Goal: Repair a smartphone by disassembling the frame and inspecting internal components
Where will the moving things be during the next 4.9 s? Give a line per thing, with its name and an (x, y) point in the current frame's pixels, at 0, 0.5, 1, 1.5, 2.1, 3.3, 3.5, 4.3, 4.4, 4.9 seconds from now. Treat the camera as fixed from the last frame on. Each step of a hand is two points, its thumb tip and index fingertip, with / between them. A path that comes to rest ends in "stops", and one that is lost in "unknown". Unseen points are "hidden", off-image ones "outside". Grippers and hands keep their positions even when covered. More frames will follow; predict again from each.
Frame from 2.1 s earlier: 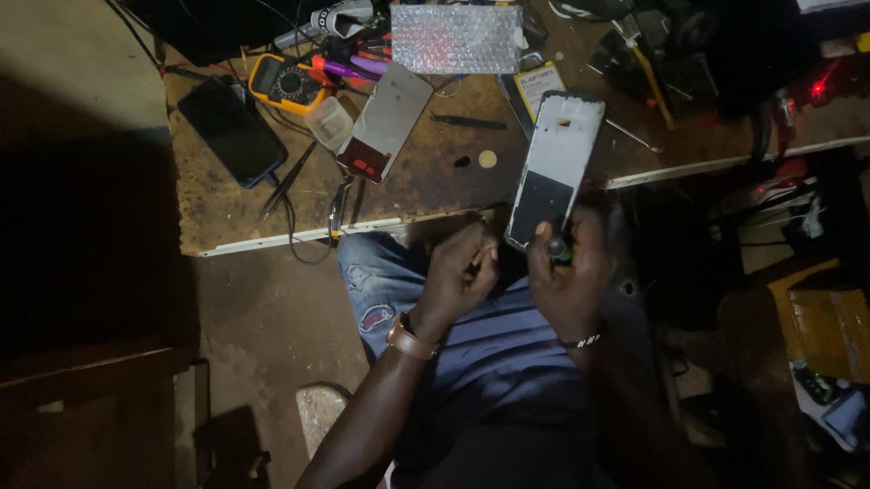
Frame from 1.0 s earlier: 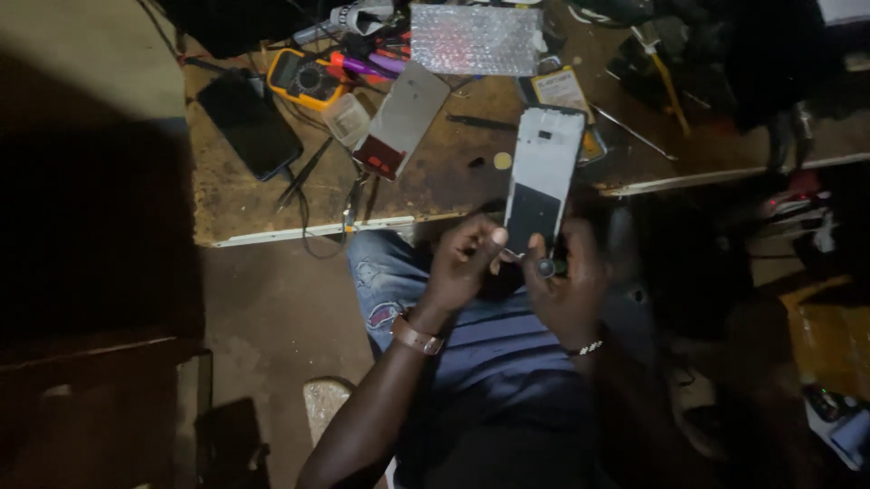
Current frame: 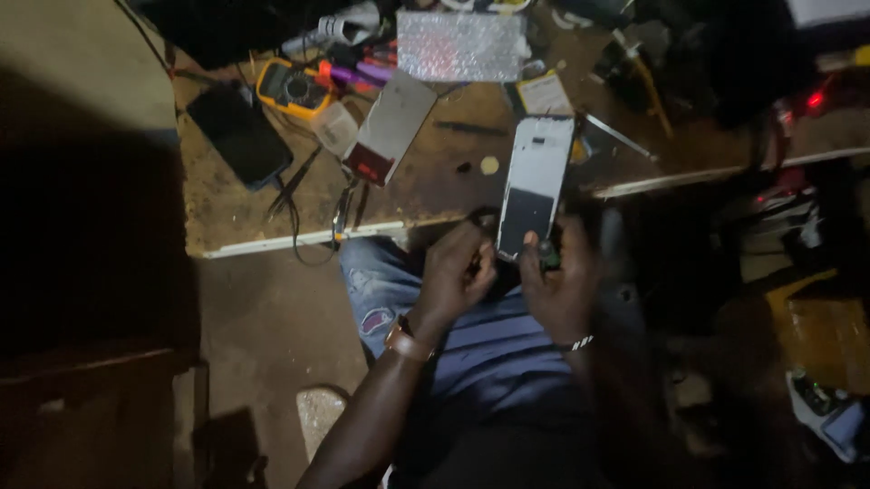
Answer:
white and black phone frame: (534, 187) (570, 169) (430, 259) (410, 284) (444, 243) (544, 188) (603, 180) (549, 244) (556, 239) (559, 240)
green screwdriver: (548, 254) (627, 247) (550, 176) (504, 112) stops
left hand: (491, 254)/(487, 259) (485, 271)/(487, 289) (417, 247)/(451, 226) (398, 278)/(410, 273) (446, 264)/(455, 233) (526, 182)/(575, 181) (549, 160)/(629, 138) (521, 235)/(518, 222) (527, 237)/(524, 219) (530, 245)/(524, 232)
right hand: (537, 230)/(544, 224) (566, 218)/(565, 209) (534, 192)/(526, 169) (496, 150)/(506, 146) (646, 205)/(644, 214) unknown

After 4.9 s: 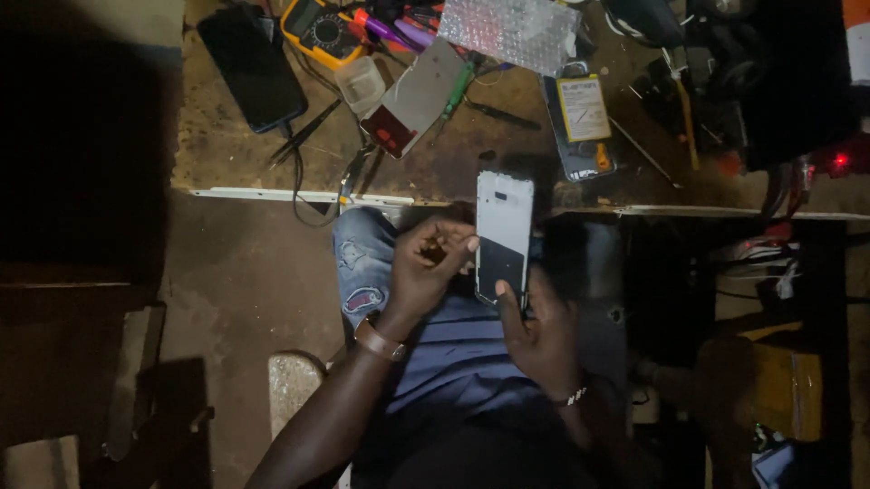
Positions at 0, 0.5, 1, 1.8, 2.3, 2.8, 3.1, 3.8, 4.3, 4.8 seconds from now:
white and black phone frame: (503, 240) (469, 244) (474, 249) (510, 238) (539, 233) (509, 245) (504, 245) (498, 242) (484, 250) (496, 246)
left hand: (474, 241)/(471, 225) (457, 235)/(453, 238) (456, 232)/(457, 242) (472, 250)/(472, 257) (477, 246)/(469, 265) (476, 243)/(480, 230) (471, 247)/(478, 233) (467, 232)/(474, 236) (455, 219)/(465, 248) (471, 236)/(477, 239)
right hand: (508, 277)/(501, 277) (477, 293)/(482, 287) (474, 293)/(481, 289) (509, 280)/(511, 285) (523, 284)/(525, 266) (507, 288)/(505, 285) (502, 288)/(502, 286) (494, 288)/(496, 286) (486, 298)/(487, 283) (493, 291)/(497, 293)

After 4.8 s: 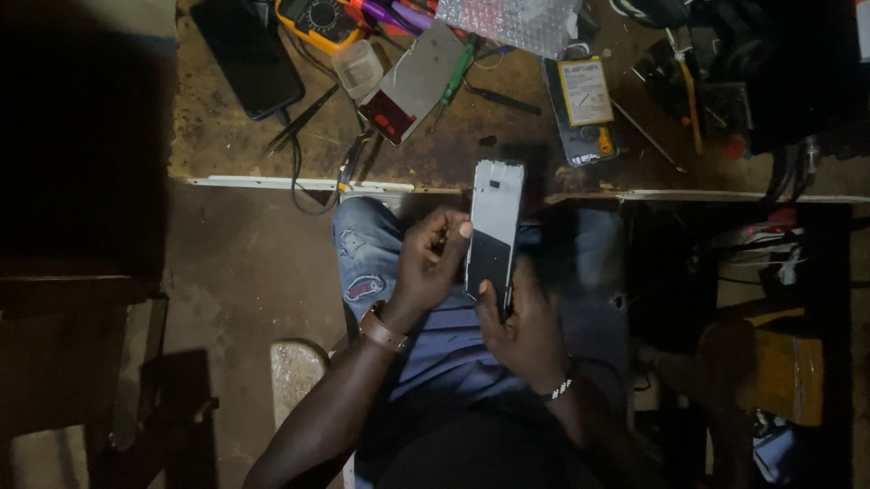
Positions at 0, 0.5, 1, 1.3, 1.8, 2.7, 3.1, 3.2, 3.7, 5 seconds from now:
white and black phone frame: (493, 234) (474, 246) (490, 238) (485, 243) (489, 242) (481, 248) (490, 243) (490, 245) (481, 251) (477, 253)
left hand: (467, 224)/(474, 227) (443, 209)/(450, 246) (464, 229)/(463, 241) (456, 215)/(457, 252) (460, 218)/(467, 242) (451, 212)/(461, 240) (465, 240)/(470, 230) (463, 237)/(468, 235) (431, 204)/(444, 170) (447, 215)/(442, 176)

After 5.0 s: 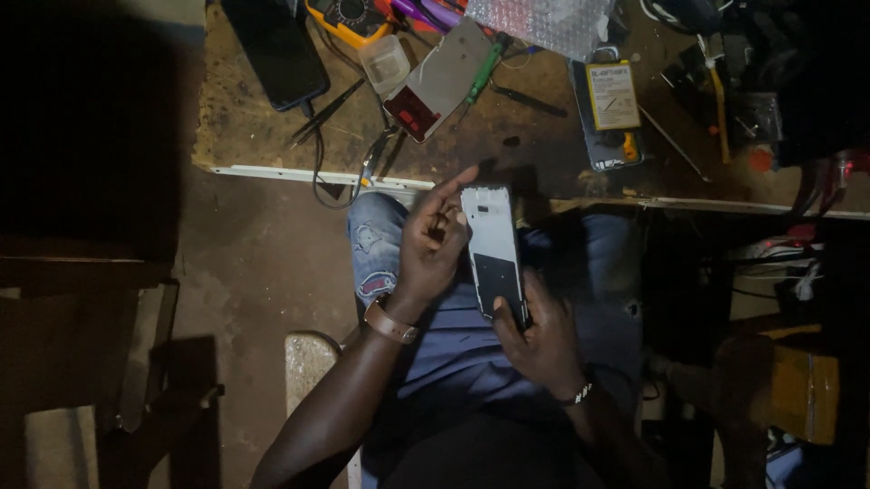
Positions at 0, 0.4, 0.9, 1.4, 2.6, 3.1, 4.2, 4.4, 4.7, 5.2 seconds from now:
white and black phone frame: (493, 255) (505, 245) (499, 254) (522, 240) (521, 240) (589, 220) (590, 224) (588, 223) (574, 225) (584, 223)
left hand: (465, 217)/(463, 178) (463, 217)/(470, 172) (475, 219)/(469, 183) (485, 222)/(487, 192) (476, 219)/(487, 229) (507, 259)/(514, 265) (513, 258)/(512, 276) (516, 255)/(511, 278) (507, 247)/(509, 284) (512, 275)/(517, 277)
right hand: (506, 294)/(499, 286) (509, 292)/(505, 260) (510, 295)/(511, 300) (517, 281)/(515, 282) (519, 290)/(517, 268) (556, 269)/(557, 265) (559, 265)/(558, 253) (559, 267)/(559, 253) (548, 271)/(553, 253) (557, 269)/(557, 258)

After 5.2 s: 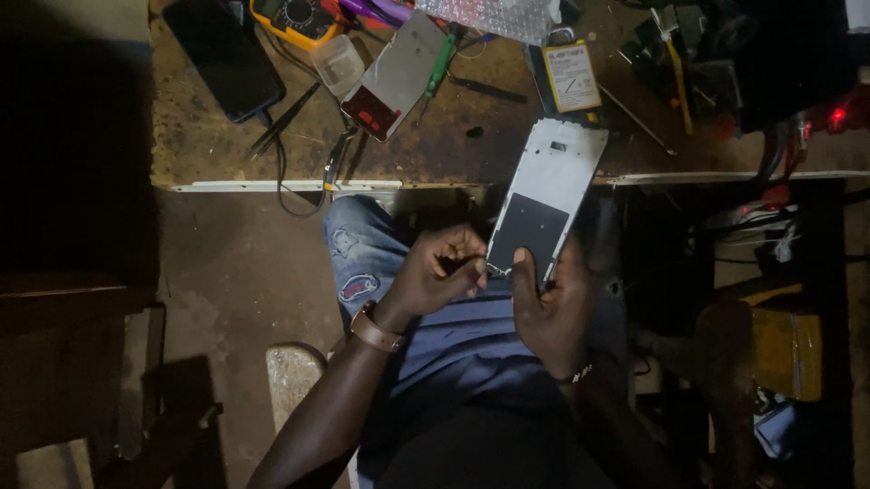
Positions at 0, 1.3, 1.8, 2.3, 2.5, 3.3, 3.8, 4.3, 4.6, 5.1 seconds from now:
white and black phone frame: (546, 202) (528, 205) (543, 203) (531, 202) (523, 201) (371, 156) (360, 141) (378, 122) (396, 127) (406, 122)
green screwdriver: (440, 65) (440, 65) (440, 65) (440, 65) (440, 65) (440, 65) (473, 46) (504, 195) (475, 214) (474, 204)
left hand: (482, 263)/(487, 264) (472, 231)/(473, 267) (489, 250)/(487, 267) (475, 247)/(483, 233) (473, 239)/(477, 237) (368, 162)/(433, 151) (317, 164)/(407, 143) (337, 149)/(415, 135) (355, 153)/(441, 149) (363, 147)/(441, 136)
right hand: (523, 252)/(522, 241) (512, 259)/(515, 238) (524, 250)/(519, 241) (520, 256)/(519, 230) (509, 253)/(506, 250) (438, 85)/(450, 97) (451, 73)/(461, 90) (470, 201)/(476, 184) (450, 220)/(450, 208) (445, 209)/(448, 202)

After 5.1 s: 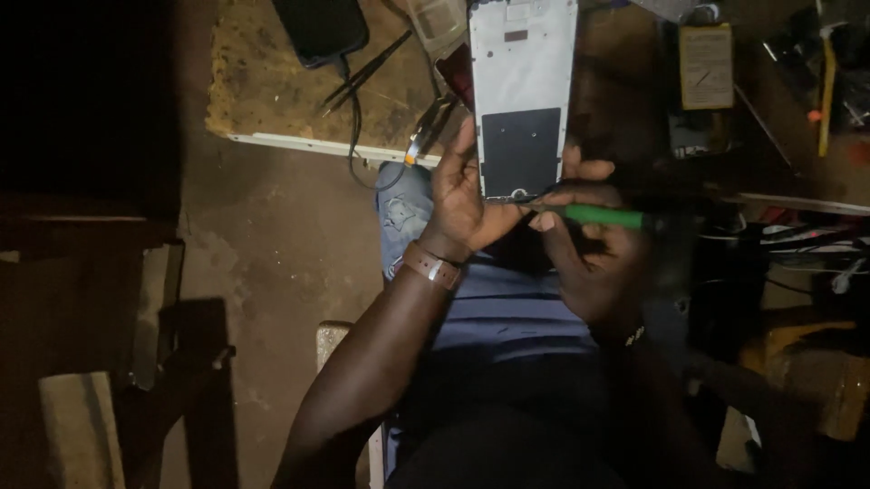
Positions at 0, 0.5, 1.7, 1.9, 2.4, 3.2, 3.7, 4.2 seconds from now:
white and black phone frame: (522, 102) (515, 93) (531, 109) (524, 103) (537, 116) (513, 138) (568, 219) (583, 268)
green screwdriver: (585, 213) (573, 202) (569, 228) (626, 219) (555, 235) (652, 187) (686, 179) (739, 204)
left hand: (464, 122)/(561, 126) (463, 118)/(541, 116) (480, 115)/(556, 128) (474, 112)/(558, 119) (487, 118)/(589, 133) (531, 187)/(525, 142) (523, 181)/(600, 191) (543, 231)/(628, 225)
right hand: (547, 211)/(550, 204) (540, 201)/(544, 185) (535, 226)/(532, 217) (585, 222)/(567, 221) (528, 220)/(540, 197) (615, 179)/(596, 146) (646, 181)/(666, 144) (679, 213)/(688, 187)

